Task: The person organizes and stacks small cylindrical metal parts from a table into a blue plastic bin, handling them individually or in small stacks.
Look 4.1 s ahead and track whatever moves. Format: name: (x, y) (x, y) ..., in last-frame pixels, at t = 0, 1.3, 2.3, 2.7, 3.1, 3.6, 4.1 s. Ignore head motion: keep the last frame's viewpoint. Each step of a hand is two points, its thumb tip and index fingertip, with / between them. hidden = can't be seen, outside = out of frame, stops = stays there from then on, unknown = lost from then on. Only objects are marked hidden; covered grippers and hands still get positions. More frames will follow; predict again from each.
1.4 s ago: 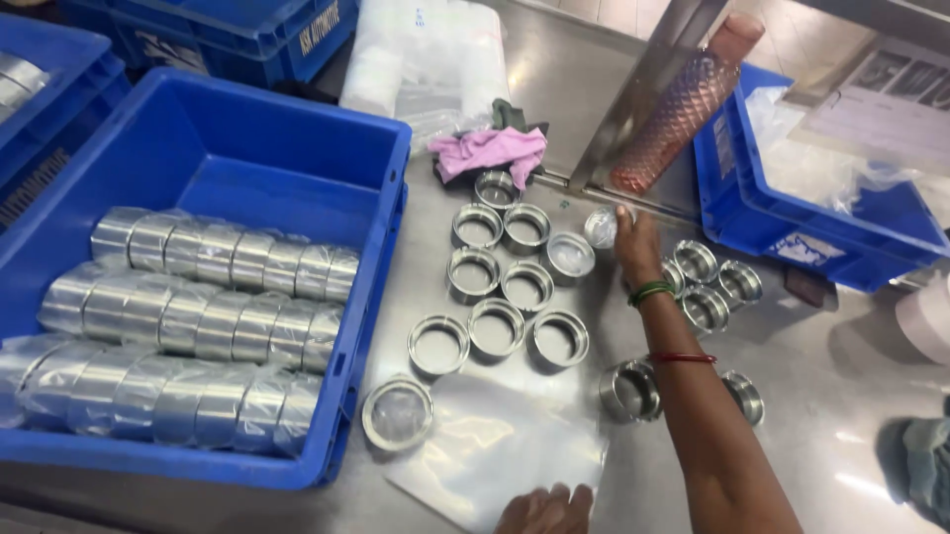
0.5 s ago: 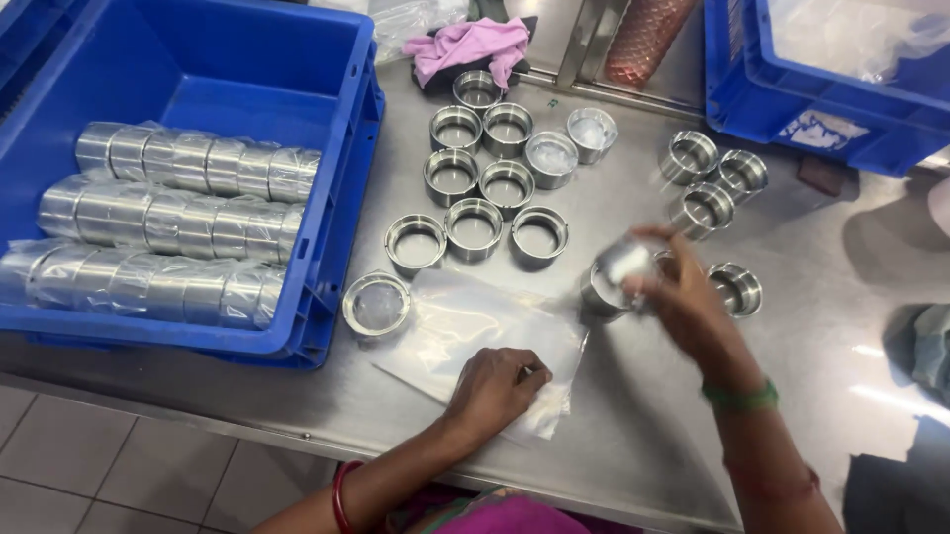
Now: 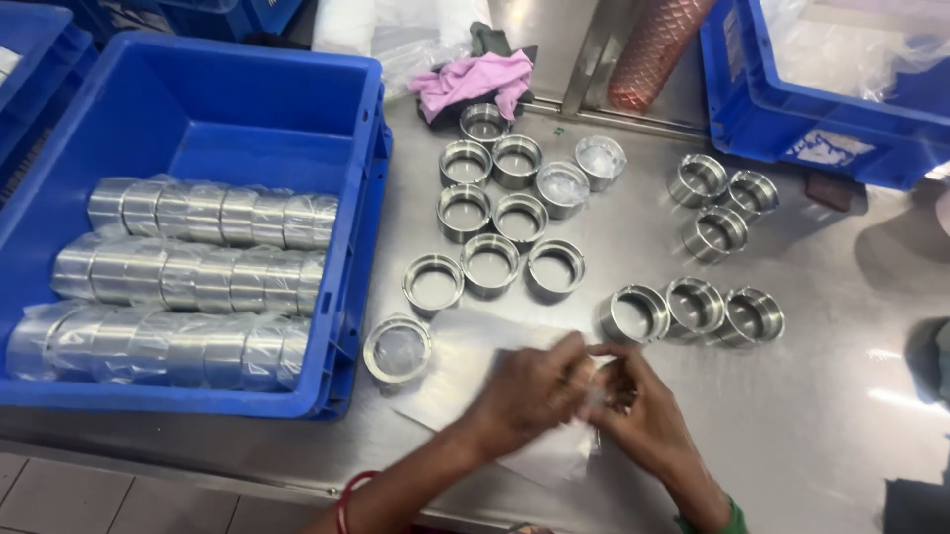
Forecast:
shiny metal ring: (606, 390) (622, 222) (597, 219) stops
shiny metal ring: (635, 316) (635, 316) (625, 417) (618, 385) (594, 379) (624, 392) (645, 171)
left hand: (595, 364)/(580, 363) (601, 468)/(598, 400) (580, 396)/(573, 402) (613, 368)/(599, 367) (585, 414)/(586, 350) (634, 426)/(605, 377) (562, 450)/(567, 410)
right hand: (592, 382)/(598, 356) (613, 204)/(628, 214) (619, 427)/(638, 365) (582, 406)/(605, 352) (618, 405)/(624, 371) (591, 424)/(628, 373) (655, 148)/(670, 153)

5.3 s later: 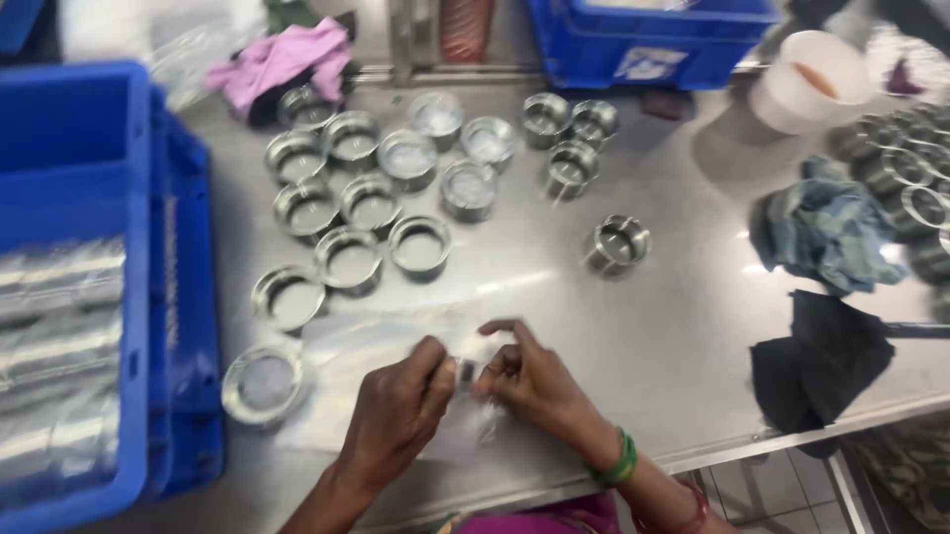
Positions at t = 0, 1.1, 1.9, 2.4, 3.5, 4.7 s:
shiny metal ring: (472, 372) (498, 330) (359, 134) stops
shiny metal ring: (570, 168) (570, 168) (559, 155) (512, 312) (439, 349) (388, 91)
shiny metal ring: (545, 119) (545, 119) (545, 119) (545, 119) (545, 119) (507, 116)
left hand: (456, 368)/(442, 378) (488, 406)/(461, 355) (451, 416)/(434, 414) (455, 361)/(453, 369) (439, 371)/(423, 342) (469, 386)/(458, 391)
right hand: (471, 380)/(484, 336) (486, 329)/(510, 292) (468, 125)/(490, 121) (496, 334)/(500, 271) (490, 353)/(480, 343) (461, 102)/(464, 80)

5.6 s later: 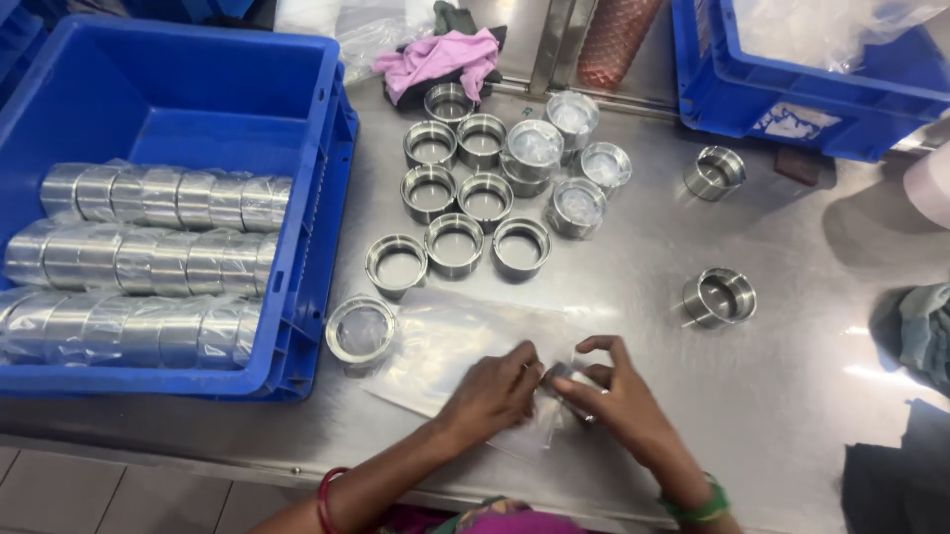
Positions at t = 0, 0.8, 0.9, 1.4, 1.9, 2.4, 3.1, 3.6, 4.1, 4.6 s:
shiny metal ring: (572, 386) (561, 346) (565, 340) (594, 338) (629, 151) (614, 156) stops
shiny metal ring: (720, 298) (720, 298) (720, 298) (720, 298) (720, 298) (692, 297) (575, 376) (555, 361) (586, 351) (604, 230)
left hand: (543, 371)/(535, 380) (541, 371)/(541, 329) (552, 359)/(544, 332) (574, 407)/(560, 350) (544, 422)/(542, 420) (547, 403)/(529, 390) (561, 361)/(542, 360) (551, 399)/(555, 333) (597, 391)/(568, 346) (581, 464)/(566, 443)
right hand: (571, 387)/(589, 344) (589, 366)/(588, 364) (576, 371)/(579, 371) (584, 327)/(608, 302) (648, 123)/(669, 125) (652, 313)/(690, 270) (576, 362)/(591, 343) (587, 386)/(588, 367) (572, 385)/(599, 336) (613, 210)/(624, 208)

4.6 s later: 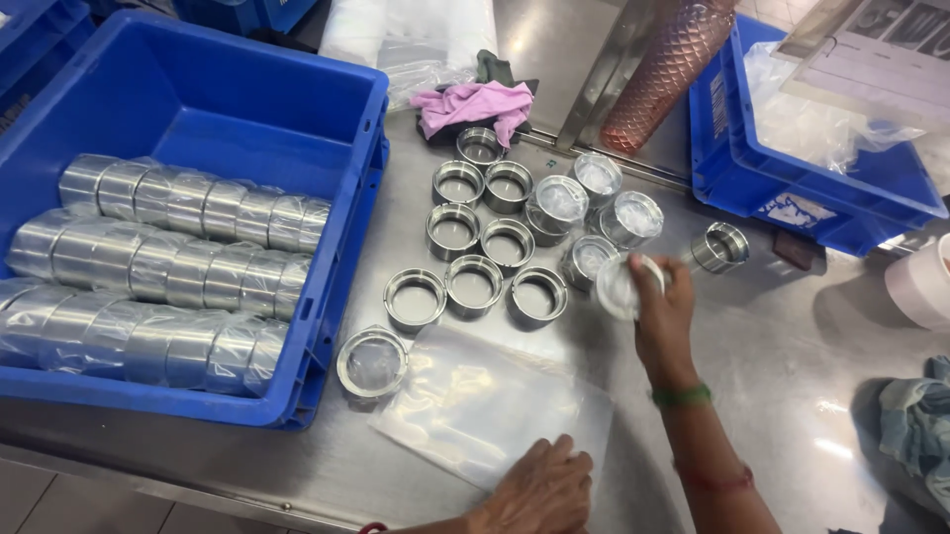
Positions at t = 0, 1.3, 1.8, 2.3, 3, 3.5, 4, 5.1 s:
plastic-wrapped metal ring: (551, 223) (551, 223) (551, 223) (551, 223) (551, 223) (551, 223) (547, 208) (693, 465)
shiny metal ring: (589, 263) (589, 263) (589, 263) (589, 263) (589, 263) (589, 263) (576, 304) (758, 515)
shiny metal ring: (560, 200) (560, 200) (560, 200) (560, 200) (560, 200) (560, 200) (562, 194) (725, 489)
shiny metal ring: (629, 285) (592, 253) (592, 253) (592, 253) (592, 253) (592, 253) (599, 305) outside
shiny metal ring: (721, 246) (639, 425) (586, 427) (573, 409) (633, 394) (718, 343) stops
left hand: (581, 517)/(565, 493) (553, 434)/(547, 430) (594, 408)/(575, 405) (556, 435)/(550, 399) (563, 418)/(556, 380) (496, 395)/(495, 370) (566, 236)/(550, 175) (691, 521)/(728, 438)
right hand: (634, 266)/(642, 265) (637, 441)/(629, 380) (557, 444)/(574, 392) (590, 426)/(595, 421) (642, 377)/(647, 368) (659, 292)/(684, 271) (579, 335)/(574, 276) outside/(763, 459)

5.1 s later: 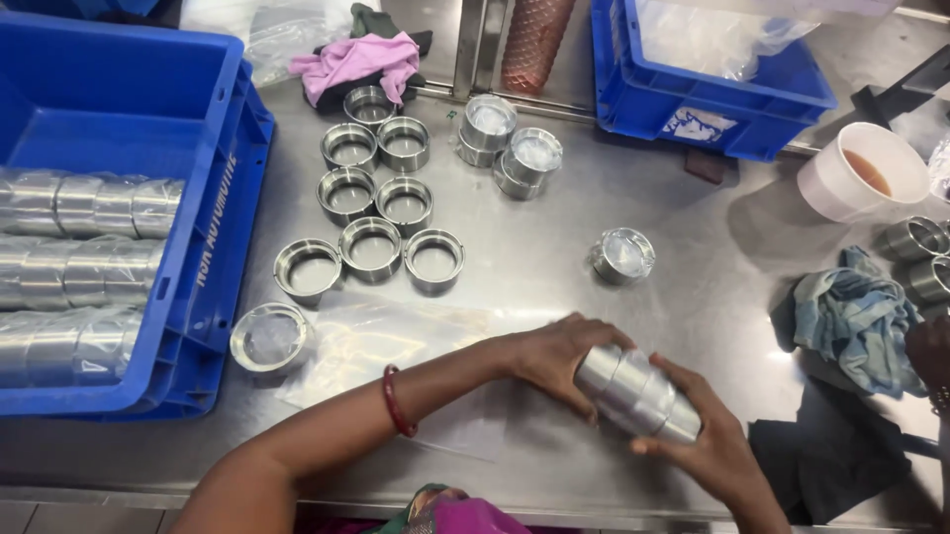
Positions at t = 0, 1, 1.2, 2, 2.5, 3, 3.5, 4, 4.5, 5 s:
plastic-wrapped metal ring: (481, 144) (481, 144) (481, 144) (481, 144) (489, 159) (560, 256) (605, 388) (301, 172) outside (94, 145)
plastic-wrapped metal ring: (603, 374) (92, 93) (108, 93) hidden hidden hidden hidden hidden hidden hidden
shiny metal ring: (653, 405) (82, 100) (99, 95) hidden hidden hidden hidden hidden hidden hidden
shiny metal ring: (521, 175) (521, 175) (521, 175) (521, 170) (537, 306) (653, 343) (629, 398) (295, 178) outside (91, 134)
shiny metal ring: (628, 389) (108, 98) (119, 96) hidden hidden hidden hidden hidden hidden hidden
shiny metal ring: (488, 119) (488, 119) (488, 119) (488, 119) (495, 136) (582, 268) (618, 393) (308, 175) (4, 70) (100, 143)
shiny metal ring: (534, 151) (534, 151) (534, 151) (525, 145) (562, 298) (694, 347) (647, 404) (272, 180) outside (80, 126)
shiny metal ring: (680, 420) (117, 106) (127, 100) hidden hidden hidden hidden hidden hidden hidden
left hand: (594, 423)/(626, 342) (5, 120)/outside (55, 135)/(50, 37) (206, 122)/(204, 112) (506, 162)/(531, 109) (576, 293)/(588, 246) (571, 424)/(623, 355) (233, 171)/(274, 119) outside (53, 158)/(66, 103)
right hand: (631, 441)/(659, 355) (100, 159)/(18, 22) (108, 150)/(59, 37) (496, 149)/(512, 124) (538, 311)/(531, 278) (651, 367)/(662, 324) (605, 433)/(640, 351) (304, 229)/(305, 119) outside (65, 161)/(82, 102)

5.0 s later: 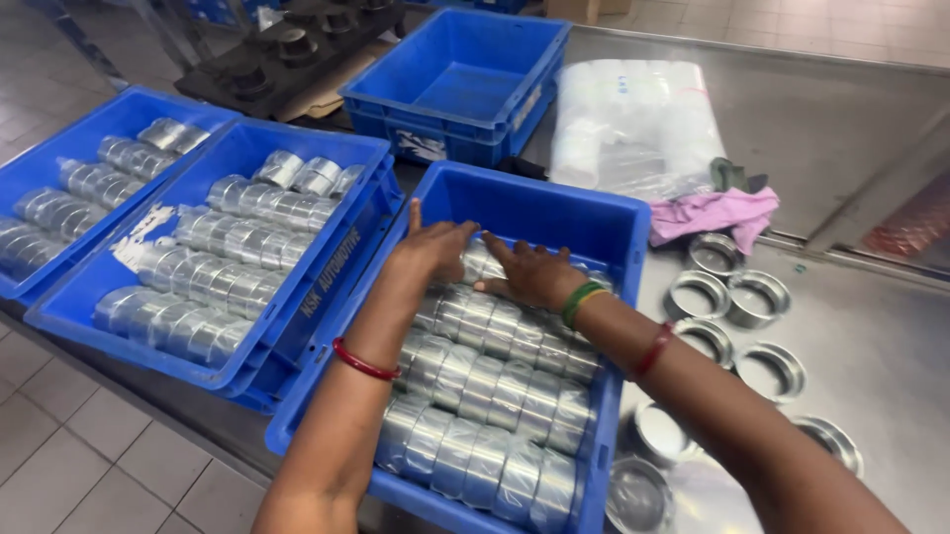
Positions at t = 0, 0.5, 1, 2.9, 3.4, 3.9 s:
shiny metal ring: (825, 448) (825, 448) (825, 448) hidden outside outside
left hand: (458, 277)/(472, 232) (444, 267)/(465, 224) outside unknown
right hand: (475, 287)/(486, 234) (726, 440)/(722, 395) outside outside outside outside

